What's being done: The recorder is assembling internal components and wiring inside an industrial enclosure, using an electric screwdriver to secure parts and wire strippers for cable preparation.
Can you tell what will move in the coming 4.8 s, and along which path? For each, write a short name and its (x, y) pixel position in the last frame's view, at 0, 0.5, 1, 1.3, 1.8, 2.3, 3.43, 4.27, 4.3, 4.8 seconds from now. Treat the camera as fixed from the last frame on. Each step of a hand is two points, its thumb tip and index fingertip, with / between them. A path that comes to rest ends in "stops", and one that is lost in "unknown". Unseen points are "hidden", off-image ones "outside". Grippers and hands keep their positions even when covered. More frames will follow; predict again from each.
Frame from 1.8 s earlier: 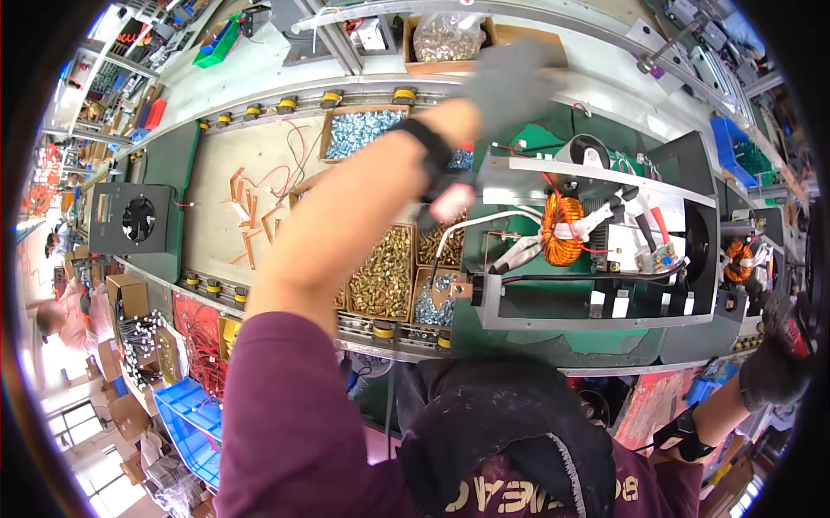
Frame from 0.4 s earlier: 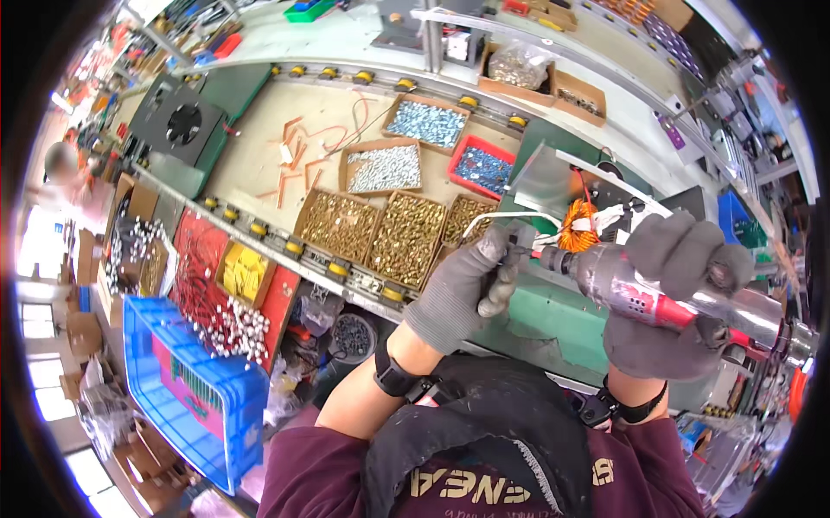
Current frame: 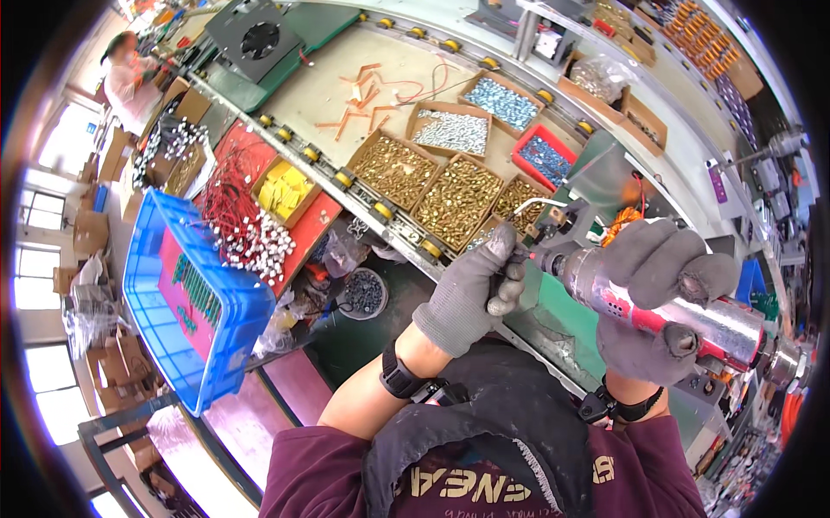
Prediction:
red and silver pneumatic screwdriver: (661, 308) (507, 232) (324, 84) (332, 60) (359, 55) (387, 68) (680, 277) (760, 335) (757, 328) (757, 290)
small yellow insulating plate: hidden hidden hidden hidden hidden hidden (388, 130) (693, 285) (691, 284) (690, 291)
left hand: (497, 227)/(516, 257) (437, 192)/(453, 205) (360, 143)/(371, 157) (358, 130)/(374, 150) (364, 123)/(379, 156) (340, 164)/(344, 177) (367, 121)/(369, 127) (686, 289)/(693, 264) (684, 289)/(692, 265) (682, 293)/(686, 274)
right hand: (683, 361)/(684, 280) (521, 257)/(547, 220) (314, 100)/(334, 64) (319, 62)/(352, 42) (353, 48)/(380, 36) (402, 39)/(401, 23) (733, 312)/(734, 282) (775, 341)/(774, 328) (772, 330)/(772, 320) (757, 280)/(760, 268)

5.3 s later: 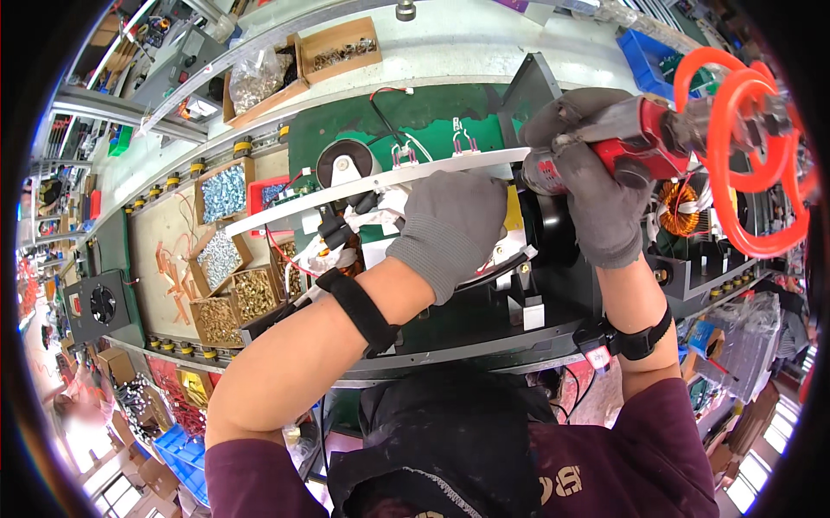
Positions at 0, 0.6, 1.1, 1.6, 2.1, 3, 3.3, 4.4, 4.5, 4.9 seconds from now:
red and silver pneumatic screwdriver: (610, 145) (697, 291) (681, 261) (652, 309) (620, 249) (575, 304) (575, 236) (608, 238) (654, 309) (686, 294)
left hand: (494, 230)/(481, 204) (507, 186)/(517, 213) (494, 173)/(503, 201) (495, 175)/(506, 201) (358, 157)/(380, 173) (288, 165)/(285, 164) (291, 158)/(286, 162) (420, 203)/(428, 237) (445, 194)/(460, 237) (490, 188)/(485, 234)
right hand: (557, 146)/(556, 105) (764, 320)/(727, 253) (750, 282)/(726, 222) (678, 352)/(698, 301) (609, 238)/(636, 191) (563, 354)/(592, 303) (566, 244)/(597, 187) (569, 214)/(586, 177) (699, 298)/(705, 219) (743, 321)/(736, 235)

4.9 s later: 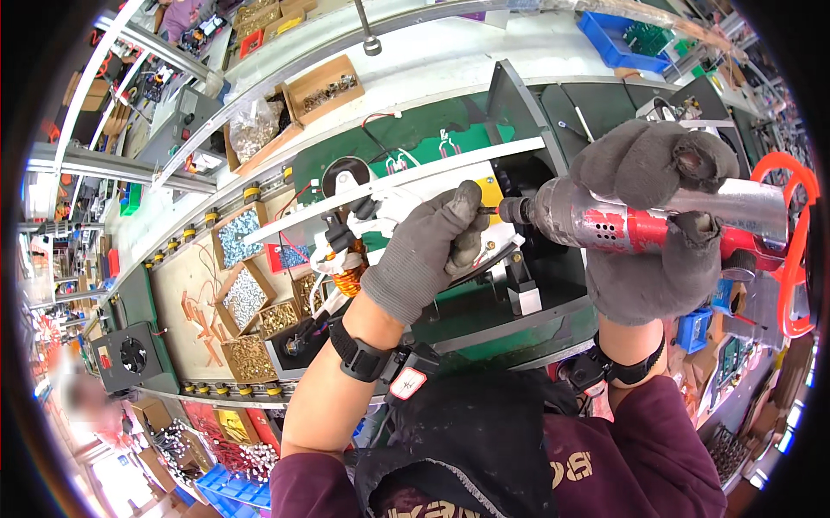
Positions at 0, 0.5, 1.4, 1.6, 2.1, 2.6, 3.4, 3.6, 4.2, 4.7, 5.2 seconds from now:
red and silver pneumatic screwdriver: (635, 220) (646, 213) (600, 155) (543, 122) (510, 137) (519, 133) (620, 223) (618, 215) (617, 209) (587, 179) (575, 182)
left hand: (466, 184)/(475, 227) (467, 180)/(472, 227) (409, 185)/(444, 209) (382, 229)/(397, 202) (264, 185)/(272, 169) (256, 200)/(266, 195) (465, 195)/(479, 200) (472, 196)/(489, 202) (478, 190)/(497, 215) (456, 203)/(454, 210) (471, 266)/(469, 252)
right hand: (700, 226)/(673, 155) (698, 220)/(666, 143) (605, 128)/(589, 76) (502, 118)/(514, 87) (471, 133)/(479, 98) (477, 128)/(484, 104) (675, 198)/(656, 133) (681, 206)/(660, 142) (677, 227)/(658, 135) (550, 169)/(563, 132) (535, 179)/(545, 153)

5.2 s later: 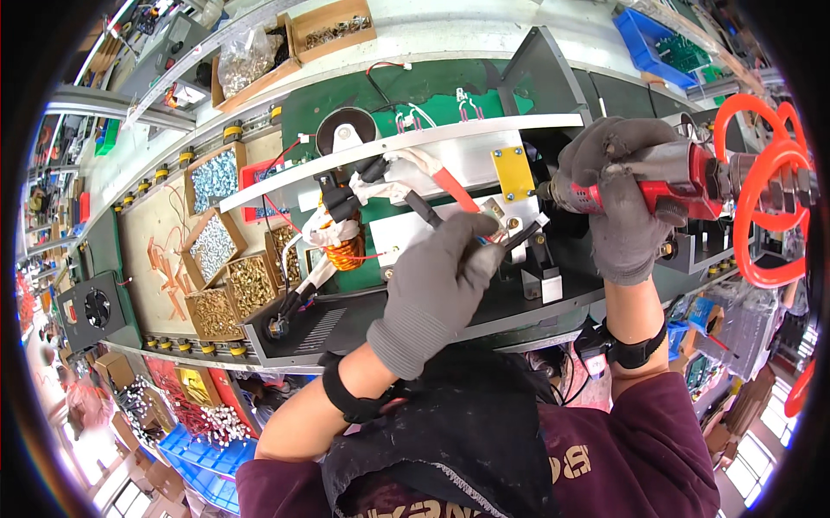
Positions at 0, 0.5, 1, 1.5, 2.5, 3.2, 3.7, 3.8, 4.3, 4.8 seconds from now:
red and silver pneumatic screwdriver: (635, 185) (622, 173) (604, 130) (612, 153) (587, 124) (730, 308) (597, 373) (601, 355) (606, 372) (606, 372)
metal enclosure with copper coil and wiring: (425, 227) (425, 227) (425, 227) (425, 227) (425, 227) (437, 229) (446, 209) (404, 194) (467, 188) (605, 210)
worn green pallet with bright green mat: hidden hidden hidden hidden hidden (455, 345) (493, 327) (482, 308) (527, 308) (608, 312)
left hand: (486, 247)/(483, 229) (504, 277)/(501, 261) (508, 281)/(502, 262) (513, 281)/(506, 261) (515, 280)/(508, 261) (346, 196)/(339, 141) (344, 171)/(340, 136) (306, 168)/(309, 125) (373, 157)/(370, 125) (579, 167)/(570, 133)
right hand: (591, 169)/(611, 144) (615, 156)/(625, 116) (634, 111)/(637, 70) (629, 122)/(645, 98) (612, 103)/(606, 65) (773, 320)/(781, 256) (589, 367)/(601, 368) (590, 351)/(600, 354) (583, 356)/(611, 350) (561, 400)/(578, 391)

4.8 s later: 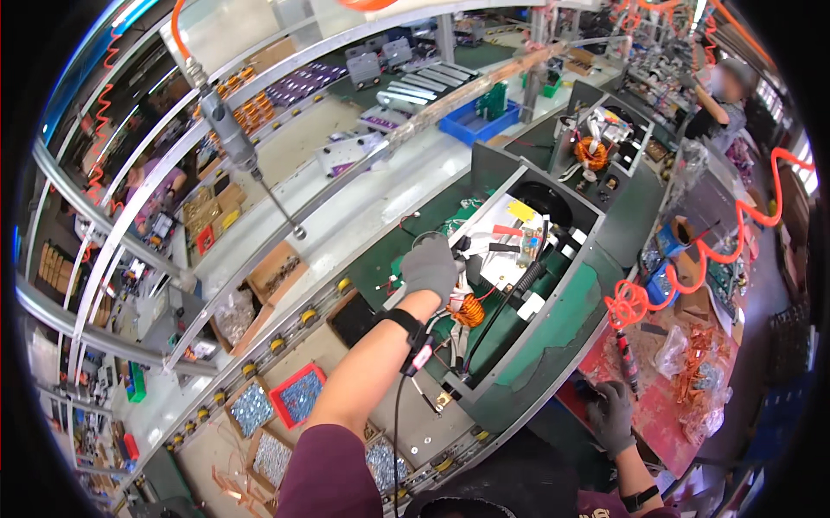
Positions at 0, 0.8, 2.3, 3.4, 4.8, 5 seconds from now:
metal enclosure with copper coil and wiring: (508, 269) (554, 211) stops
worn green pallet with bright green mat: (558, 324) (588, 272) stops
dark metal chassis with fan: hidden hidden hidden outside (318, 460) (318, 458)
dark green pallet: hidden hidden hidden (174, 499) (316, 403) (325, 392)
red-handled brush: hidden (710, 237) hidden hidden outside outside
left hand: (461, 263)/(441, 250) (421, 280)/(408, 267) (401, 482)/(390, 474) outside outside/(341, 512) (323, 513)/(307, 499)
right hand: (595, 406)/(601, 389) (699, 285)/(703, 273) (665, 240)/(654, 245) (499, 291)/(486, 294) outside outside/(316, 513)

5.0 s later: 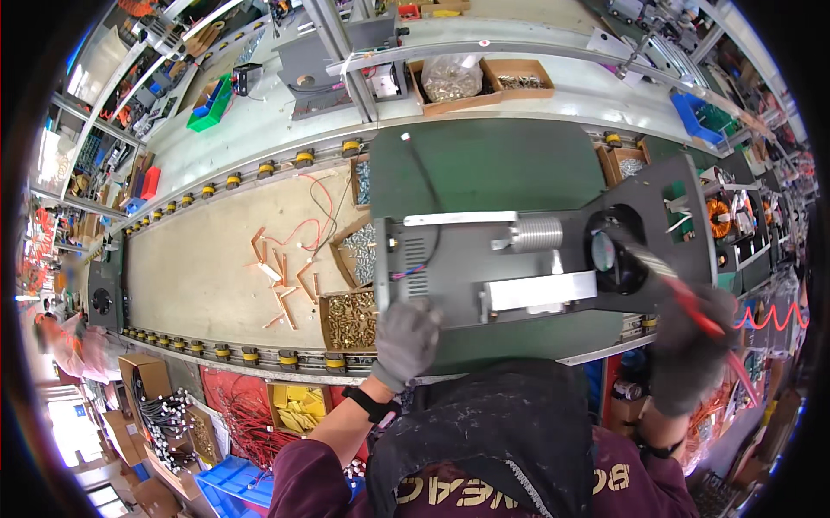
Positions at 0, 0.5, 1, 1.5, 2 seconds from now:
dark metal chassis with fan: (538, 259) (589, 261) (611, 246) stops
dark green pallet: (493, 207) (539, 212) (541, 224) stops
red-handled brush: (687, 300) (561, 258) (617, 298) (753, 389) (763, 339)
left hand: (440, 336)/(440, 308) (472, 294)/(449, 269) (474, 289)/(453, 277) (442, 278)/(414, 267) (466, 283)/(446, 266)
right hand: (701, 326)/(695, 293) (528, 236)/(526, 228) (579, 272)/(576, 260) (752, 386)/(758, 379) (763, 338)/(764, 334)

